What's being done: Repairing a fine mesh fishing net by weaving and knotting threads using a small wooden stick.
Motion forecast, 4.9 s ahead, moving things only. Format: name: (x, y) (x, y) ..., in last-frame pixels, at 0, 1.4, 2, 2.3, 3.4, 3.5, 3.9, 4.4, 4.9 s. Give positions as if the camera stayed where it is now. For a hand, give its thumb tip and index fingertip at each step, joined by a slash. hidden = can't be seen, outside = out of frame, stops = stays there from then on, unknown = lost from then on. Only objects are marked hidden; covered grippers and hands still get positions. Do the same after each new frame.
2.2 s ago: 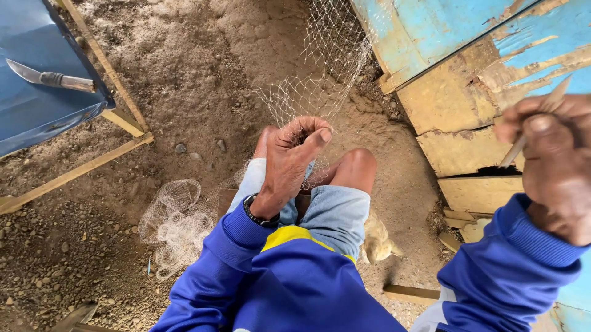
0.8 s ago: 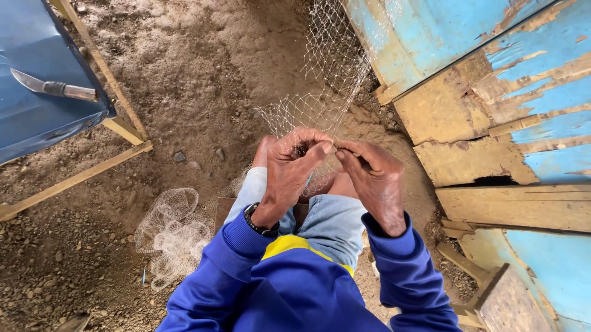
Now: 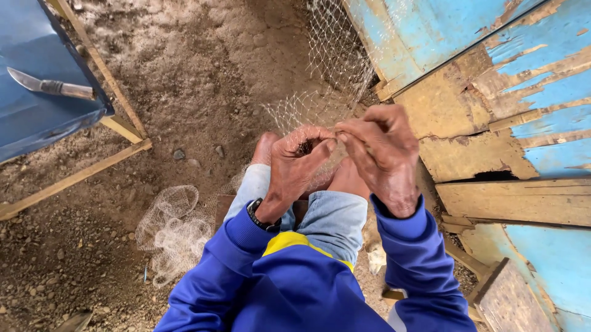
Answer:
small wooden netting stick: hidden (364, 156) (381, 149) (382, 148) (369, 165) (366, 171) (388, 220) (433, 282) (457, 296)
left hand: (340, 140)/(337, 138) (334, 144)/(330, 145) (320, 135)/(325, 135) (323, 137)/(327, 137) (330, 140)/(332, 141) (331, 141)/(333, 141) (332, 142)/(334, 143) (332, 145)/(333, 147) (332, 146)/(333, 149)
right hand: (346, 131)/(342, 124) (358, 173)/(360, 158) (379, 164)/(383, 156) (380, 162)/(382, 155) (367, 181)/(367, 173) (365, 187)/(363, 180) (388, 233)/(383, 234) (432, 287)/(438, 277) (467, 309)/(466, 296)

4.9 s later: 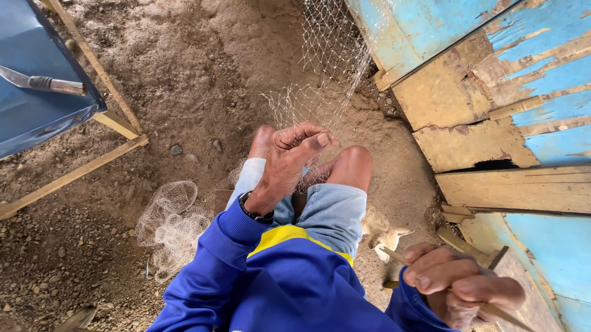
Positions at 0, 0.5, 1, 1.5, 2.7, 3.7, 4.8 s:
small wooden netting stick: (454, 289) (465, 279) hidden hidden hidden (265, 241) (350, 171)
fine mesh fishing net: (319, 94) (317, 93) (319, 94) (309, 87) (303, 86) (328, 108) (321, 105)
left hand: (327, 138)/(328, 141) (322, 134)/(329, 139) (330, 141)/(332, 138) (324, 134)/(324, 134) (312, 133)/(315, 128) (328, 166)/(331, 161) (324, 156)/(331, 154)
right hand: (464, 302)/(463, 289) (471, 293)/(471, 279) (393, 274)/(387, 263) (389, 244)/(380, 234) (406, 239)/(402, 230) (258, 244)/(248, 231) (355, 170)/(354, 165)

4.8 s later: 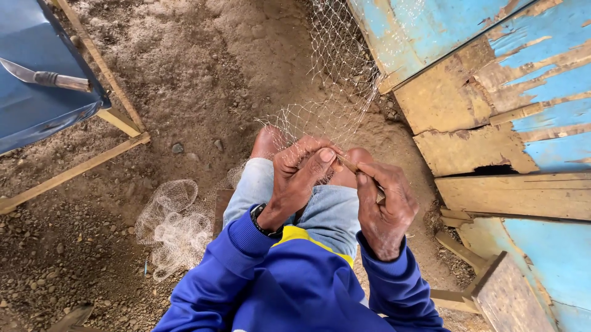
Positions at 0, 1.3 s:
right hand: (362, 170)/(361, 165) (355, 195)/(351, 184)

